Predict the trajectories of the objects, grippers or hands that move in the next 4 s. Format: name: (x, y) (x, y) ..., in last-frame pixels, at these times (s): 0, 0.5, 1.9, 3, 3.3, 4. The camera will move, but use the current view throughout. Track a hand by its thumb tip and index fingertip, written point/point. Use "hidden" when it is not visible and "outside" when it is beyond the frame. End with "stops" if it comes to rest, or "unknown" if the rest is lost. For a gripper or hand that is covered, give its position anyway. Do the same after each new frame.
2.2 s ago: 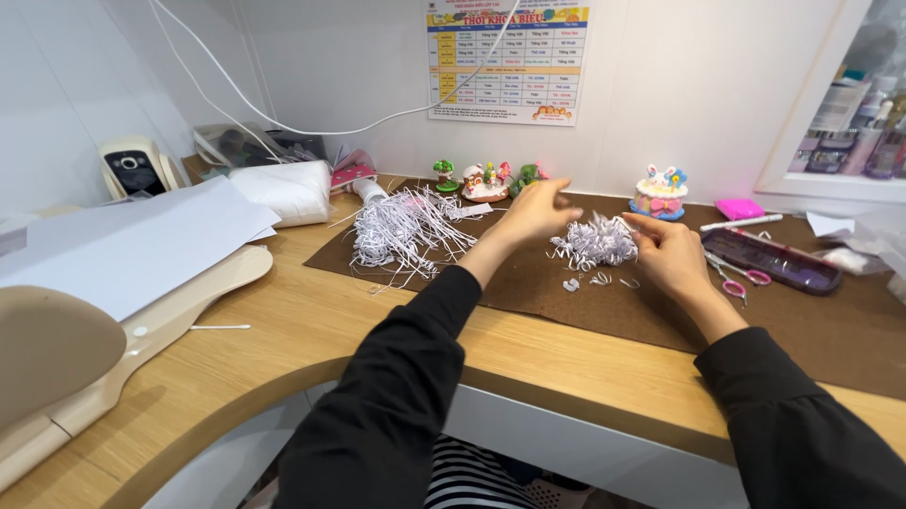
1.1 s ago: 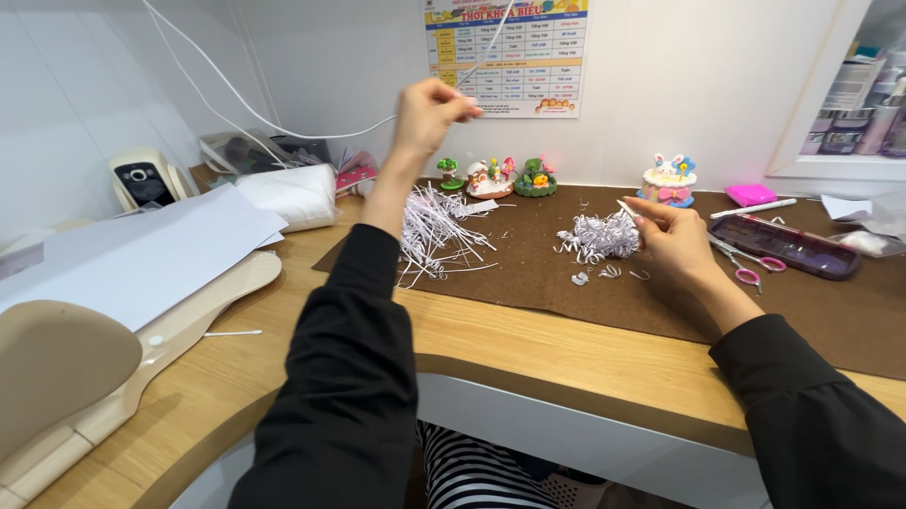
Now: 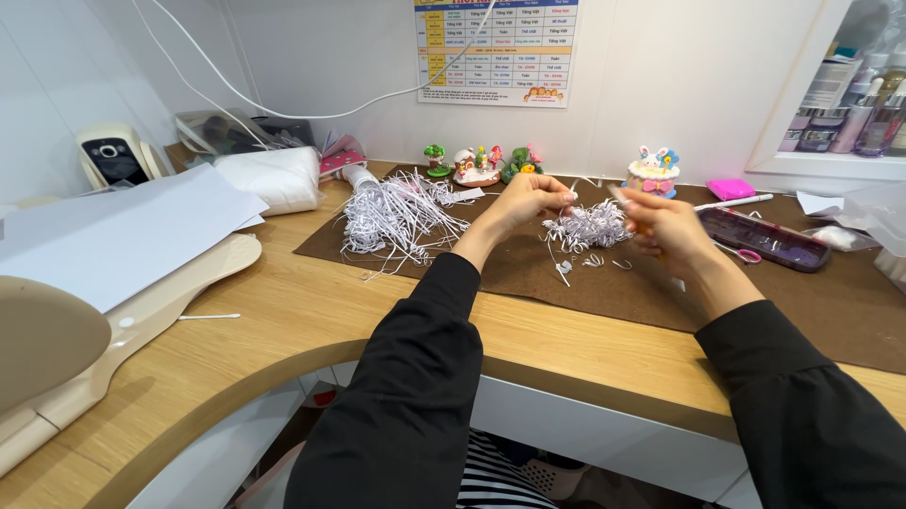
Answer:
orange and white craft knife: (641, 232) (616, 244) (620, 238) (657, 228) (654, 229) (624, 240)
thin white paper strip: (556, 226) (568, 227) (573, 220) (559, 232) (566, 255) (580, 213)
left hand: (576, 199)/(575, 198) (590, 195)/(586, 196) (582, 207)/(585, 214) (558, 220)/(556, 214) (562, 256)/(554, 255) (577, 218)/(577, 216)
right hand: (630, 204)/(626, 186) (591, 223)/(577, 205) (598, 211)/(584, 195) (650, 211)/(652, 201) (644, 213)/(648, 204) (600, 215)/(584, 197)

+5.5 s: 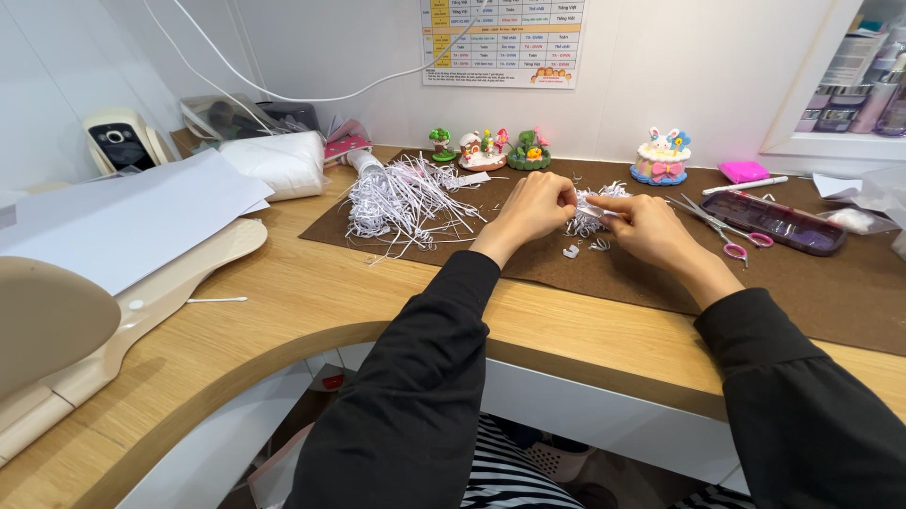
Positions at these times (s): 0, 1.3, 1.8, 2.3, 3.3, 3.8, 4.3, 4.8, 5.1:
orange and white craft knife: (623, 223) (622, 226) (669, 193) (657, 194) (628, 209) (592, 240) (624, 222) (641, 211) (682, 207)
thin white paper strip: (579, 209) (582, 188) (582, 206) hidden hidden hidden hidden hidden hidden
thin white paper strip: hidden hidden hidden hidden (466, 159) (555, 194) (600, 169) (602, 187) (630, 181)
left hand: (572, 208)/(571, 209) (585, 199)/(589, 199) (582, 204)/(588, 201) (423, 169)/(423, 164) (473, 146)/(478, 149) (569, 178)/(567, 184) (516, 183)/(518, 153) (594, 200)/(599, 210) (594, 198)/(598, 207)
right hand: (604, 221)/(587, 201) (603, 199)/(587, 179) (662, 174)/(656, 154) (648, 183)/(640, 165) (612, 206)/(597, 191) (583, 221)/(563, 209) (602, 191)/(583, 175) (625, 179)/(617, 164) (678, 176)/(677, 164)

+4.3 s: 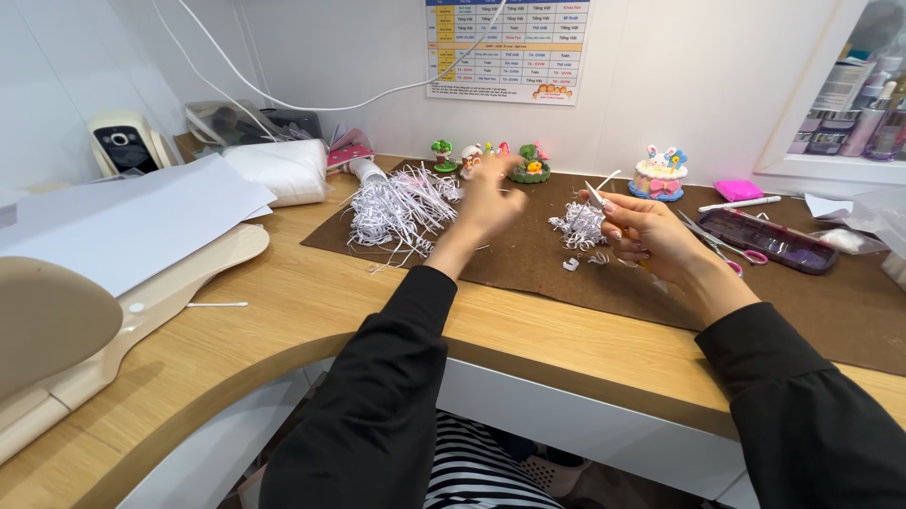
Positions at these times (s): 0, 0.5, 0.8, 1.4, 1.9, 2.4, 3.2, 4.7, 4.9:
orange and white craft knife: (626, 236) (642, 226) (681, 223) (626, 225) (630, 236) (622, 241) (622, 237) (621, 238) (638, 229)
thin white paper strip: (603, 184) (604, 201) (631, 196) (564, 222) (570, 219) (595, 176) (576, 190) (582, 213) (597, 210)
left hand: (519, 195)/(521, 165) (597, 213)/(601, 224) (596, 212)/(601, 221) (556, 222)/(553, 229) (565, 227)/(564, 237) (556, 157)/(571, 188) (576, 212)/(584, 219) (579, 218)/(584, 230) (582, 223)/(588, 235)
right hand: (605, 205)/(586, 189) (626, 194)/(619, 179) (677, 193)/(676, 181) (607, 220)/(593, 199) (596, 231)/(577, 218) (597, 218)/(580, 202) (600, 212)/(582, 190) (600, 216)/(584, 194) (624, 200)/(617, 182)

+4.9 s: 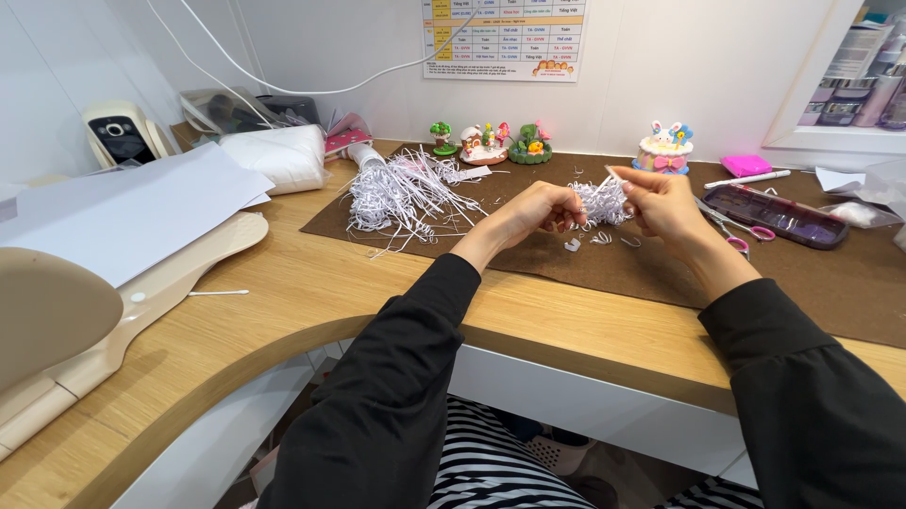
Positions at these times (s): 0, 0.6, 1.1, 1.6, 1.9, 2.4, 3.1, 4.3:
orange and white craft knife: (640, 211) (662, 196) (651, 200) (640, 214) (624, 231) (670, 214) (608, 223) (609, 231)
thin white paper strip: hidden hidden hidden (497, 164) (596, 183) (583, 205) (562, 208) (572, 204)
left hand: (581, 206)/(588, 218) (494, 175)/(502, 168) (455, 203)/(444, 205) (501, 172)/(501, 170) (579, 198)/(582, 197) (583, 213)/(583, 215) (548, 215)/(546, 214) (574, 211)/(577, 214)
right hand: (625, 182)/(618, 163) (652, 176)/(647, 160) (642, 186)/(635, 169) (620, 190)/(609, 166) (597, 205)/(575, 178) (657, 179)/(656, 163) (590, 224)/(571, 205) (590, 207)/(573, 186)

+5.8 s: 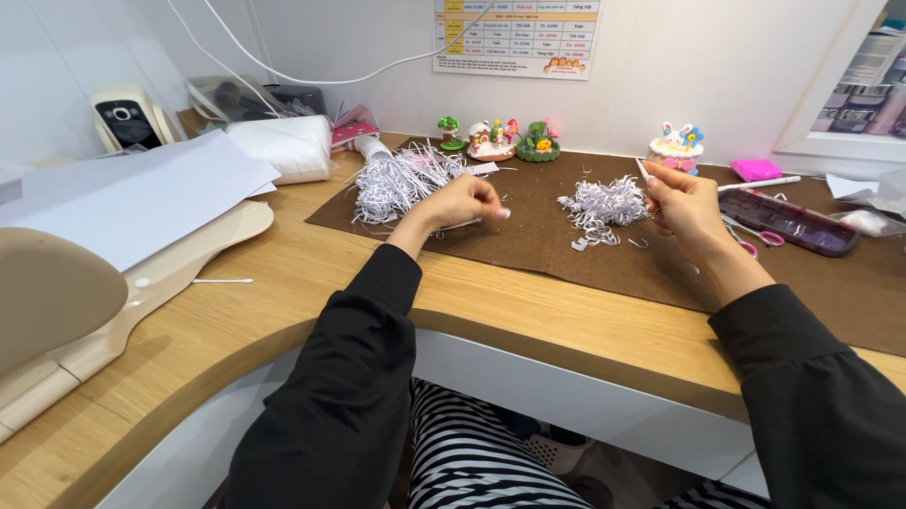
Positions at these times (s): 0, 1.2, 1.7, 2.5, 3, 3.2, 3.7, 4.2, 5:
orange and white craft knife: (661, 208) (644, 205) (643, 195) (623, 209) (633, 214) (632, 215) (665, 195) (712, 181) (673, 188)
thin white paper strip: hidden (607, 197) (568, 204) (596, 171) (593, 181) (593, 177) (612, 187) (585, 217) hidden
left hand: (507, 214)/(503, 214) (604, 206)/(603, 213) (566, 201)/(562, 203) (589, 171)/(589, 177) (588, 184)/(597, 190) (590, 187)/(596, 194) (589, 201)/(594, 213) (578, 198)/(584, 214) (443, 190)/(444, 186)
right hand: (650, 181)/(646, 164) (633, 186)/(627, 171) (626, 186)/(623, 155) (606, 204)/(593, 190) (611, 183)/(586, 169) (608, 186)/(585, 170) (652, 171)/(649, 158) (712, 159)/(715, 142) (667, 170)/(662, 152)

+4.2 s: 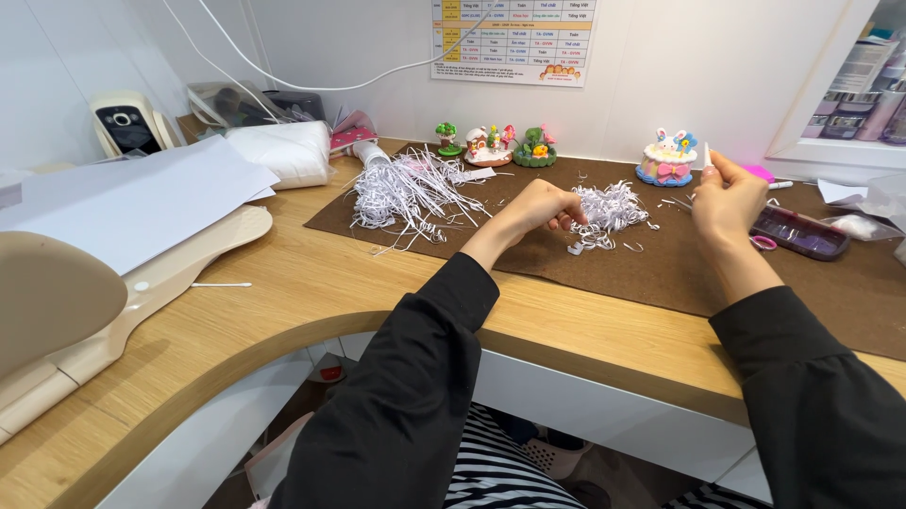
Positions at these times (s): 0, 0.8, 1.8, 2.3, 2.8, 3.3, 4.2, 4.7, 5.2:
orange and white craft knife: (709, 191) (671, 198) (628, 231) (623, 229) (629, 229) (643, 223) (630, 204) (626, 232) (658, 216)
thin white paper strip: hidden hidden (528, 198) (507, 181) (565, 197) (583, 206) (606, 224) (578, 203) (587, 225)
left hand: (577, 207)/(583, 223) (443, 198)/(444, 194) (519, 175)/(522, 171) (506, 165)/(507, 164) (573, 191)/(577, 189) (583, 207)/(586, 207) (601, 222)/(607, 220) (579, 208)/(585, 210) (586, 221)/(592, 223)
right hand: (709, 169)/(712, 152) (665, 179)/(659, 162) (604, 206)/(590, 184) (603, 207)/(591, 188) (604, 199)/(583, 180) (627, 188)/(618, 167) (618, 195)/(607, 172) (599, 213)/(584, 188) (639, 184)/(634, 160)

